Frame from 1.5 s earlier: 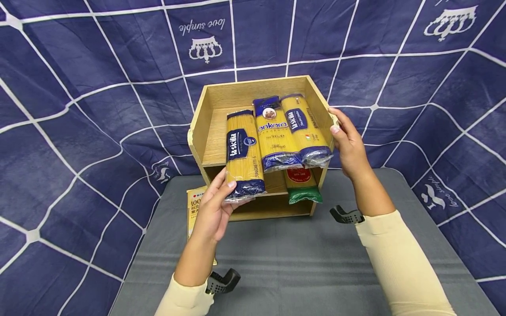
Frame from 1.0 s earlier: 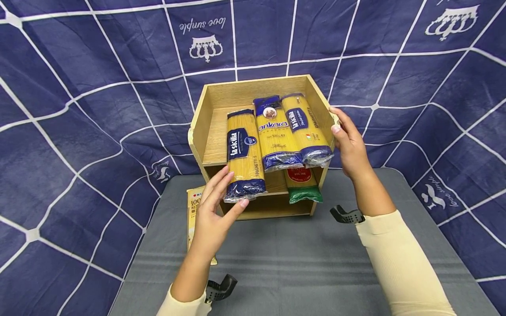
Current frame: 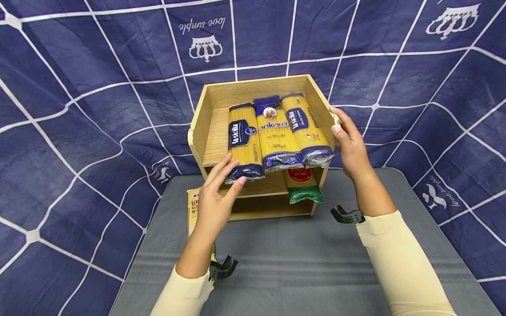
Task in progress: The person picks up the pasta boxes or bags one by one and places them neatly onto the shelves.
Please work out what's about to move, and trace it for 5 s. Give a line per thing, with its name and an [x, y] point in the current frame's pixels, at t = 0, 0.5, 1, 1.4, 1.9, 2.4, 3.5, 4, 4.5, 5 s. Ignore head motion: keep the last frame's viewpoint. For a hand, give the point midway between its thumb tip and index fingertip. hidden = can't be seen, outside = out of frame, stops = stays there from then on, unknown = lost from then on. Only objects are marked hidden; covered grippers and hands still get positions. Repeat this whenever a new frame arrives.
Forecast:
yellow pasta bag with Chinese text: [193, 215] [193, 215] [193, 215] [193, 215] [193, 215] [193, 215] [193, 215] [201, 223] stops
left hand: [238, 170] [239, 159] [239, 158] [235, 164] [212, 178] [198, 194] [191, 227] [190, 234] [189, 239] [190, 245]

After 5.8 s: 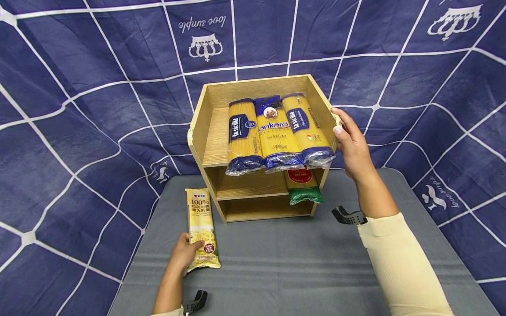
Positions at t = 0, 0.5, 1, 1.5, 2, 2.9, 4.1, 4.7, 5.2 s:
yellow pasta bag with Chinese text: [202, 227] [203, 231] [205, 232] [201, 227] [198, 223] [197, 225] [218, 226] [225, 226] [229, 225]
left hand: [194, 245] [200, 244] [201, 246] [201, 246] [199, 246] [200, 250] [213, 251] [220, 249] [222, 243]

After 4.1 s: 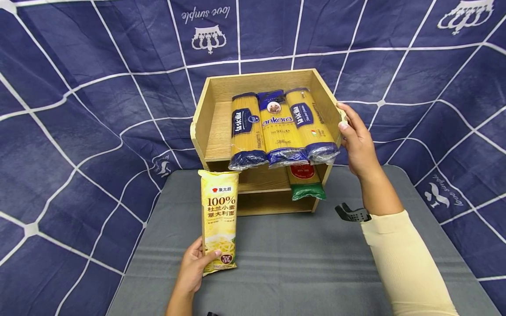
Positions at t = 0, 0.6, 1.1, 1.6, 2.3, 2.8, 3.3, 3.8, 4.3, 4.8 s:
yellow pasta bag with Chinese text: [220, 221] [227, 222] [231, 221] [232, 218] [232, 206] [233, 201] [233, 198] [234, 200] [234, 196] [234, 190]
left hand: [215, 246] [221, 244] [223, 238] [222, 233] [219, 223] [220, 218] [219, 217] [222, 222] [222, 215] [222, 207]

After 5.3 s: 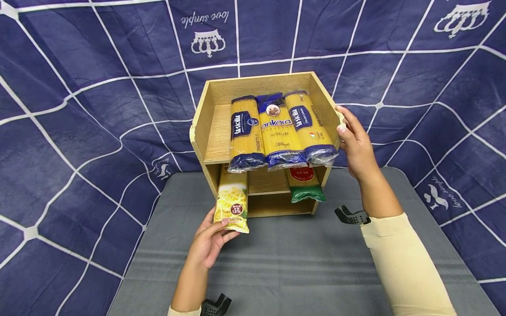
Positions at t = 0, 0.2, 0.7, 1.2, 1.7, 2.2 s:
left hand: [221, 214] [224, 219] [225, 214] [224, 204] [221, 199] [219, 198]

